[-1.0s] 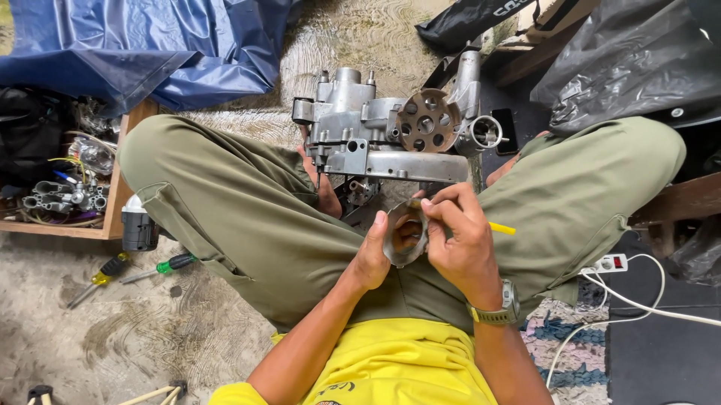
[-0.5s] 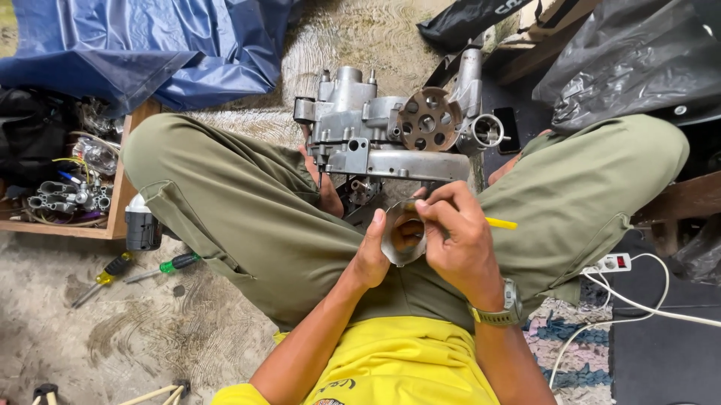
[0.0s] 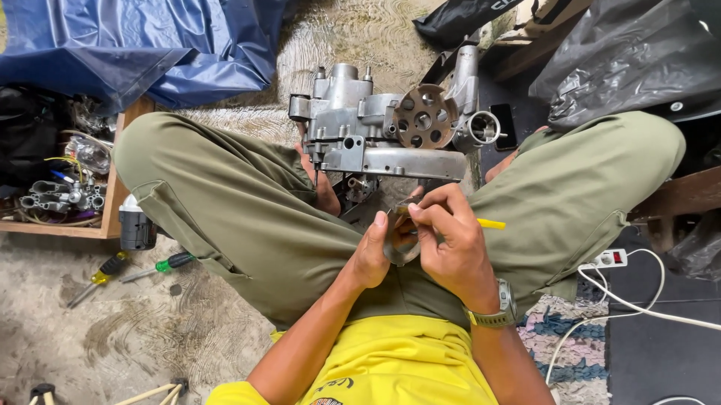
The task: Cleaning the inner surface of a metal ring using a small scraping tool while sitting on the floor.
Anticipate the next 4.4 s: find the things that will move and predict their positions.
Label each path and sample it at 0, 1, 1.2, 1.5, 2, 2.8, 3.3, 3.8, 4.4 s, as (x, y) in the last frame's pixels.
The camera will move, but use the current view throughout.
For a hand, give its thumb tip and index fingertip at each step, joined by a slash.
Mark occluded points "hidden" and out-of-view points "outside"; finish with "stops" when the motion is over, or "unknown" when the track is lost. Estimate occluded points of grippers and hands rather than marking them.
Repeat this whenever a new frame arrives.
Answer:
yellow-handled scraping tool: (455, 219) (474, 213) (458, 219) (441, 217) (434, 224) (431, 223) (426, 228) stops
left hand: (380, 213)/(419, 191) (367, 208)/(423, 188) (367, 210)/(421, 186) (366, 209)/(418, 184) (375, 213)/(415, 186) (375, 212)/(409, 213) (369, 209)/(402, 209) stops
right hand: (417, 207)/(414, 217) (459, 200)/(462, 196) (444, 204)/(445, 199) (431, 205)/(430, 203) (422, 209)/(422, 212) (420, 207)/(420, 214) stops

